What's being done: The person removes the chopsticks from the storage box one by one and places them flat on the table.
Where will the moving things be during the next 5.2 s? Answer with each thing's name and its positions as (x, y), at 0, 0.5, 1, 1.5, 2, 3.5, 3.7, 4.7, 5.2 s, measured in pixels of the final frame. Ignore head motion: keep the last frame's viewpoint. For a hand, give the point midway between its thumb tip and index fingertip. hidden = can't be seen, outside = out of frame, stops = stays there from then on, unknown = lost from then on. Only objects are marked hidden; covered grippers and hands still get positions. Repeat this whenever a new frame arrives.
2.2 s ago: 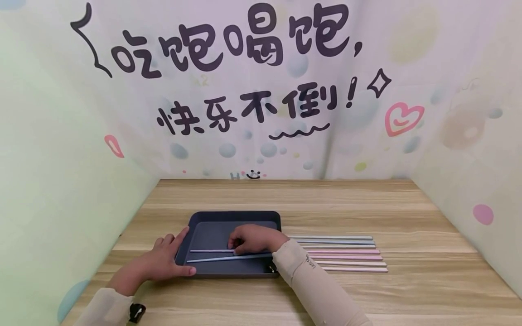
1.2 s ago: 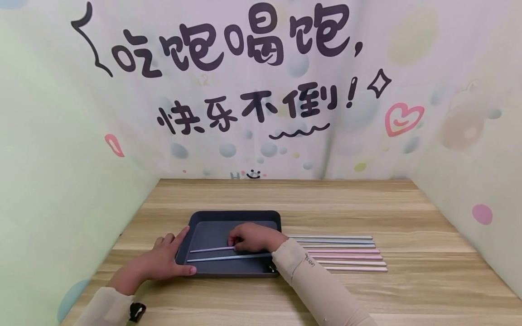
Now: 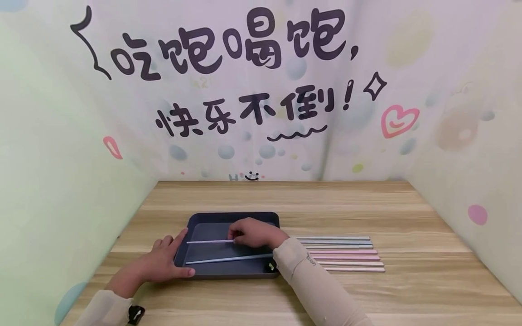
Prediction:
light purple chopstick: (231, 241) (228, 234) (241, 228) (271, 227) (302, 226) (326, 229) (326, 231) stops
right hand: (232, 240) (231, 233) (243, 227) (271, 227) (302, 226) (327, 229) stops

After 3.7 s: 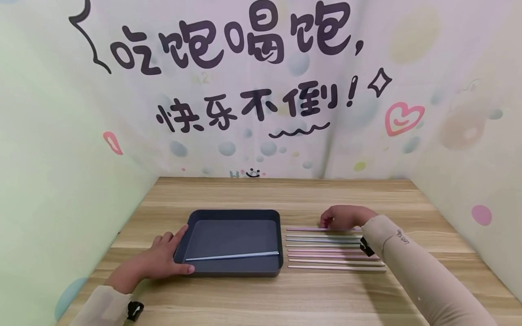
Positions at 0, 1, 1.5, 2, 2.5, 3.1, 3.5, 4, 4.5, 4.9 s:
right hand: (328, 228) (327, 230) (330, 231) (330, 230) (326, 227) (290, 218) (256, 218) (230, 234) (224, 253) (225, 257)

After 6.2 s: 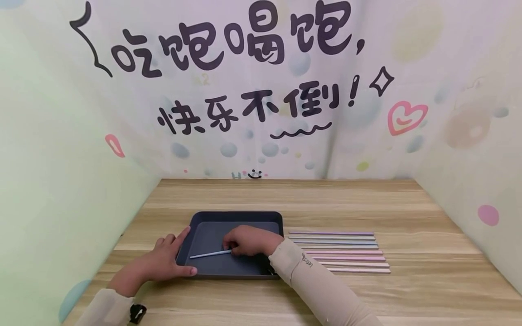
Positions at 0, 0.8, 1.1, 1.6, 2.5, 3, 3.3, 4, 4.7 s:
light blue chopstick: (233, 251) (234, 248) (234, 247) (233, 248) (232, 246) (231, 239) (234, 232) (261, 223) (299, 223)
right hand: (229, 251) (228, 248) (228, 247) (228, 248) (227, 246) (227, 239) (230, 231) (256, 223) (294, 224)

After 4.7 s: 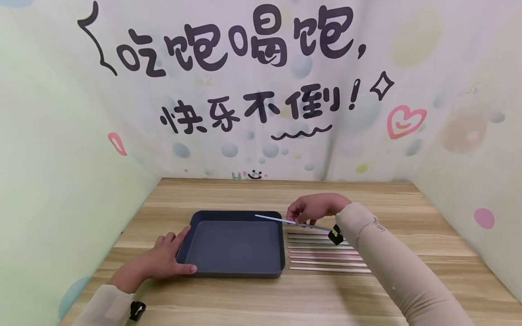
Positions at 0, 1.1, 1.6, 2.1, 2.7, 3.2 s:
light blue chopstick: (299, 224) (327, 225) stops
right hand: (294, 224) (322, 226) stops

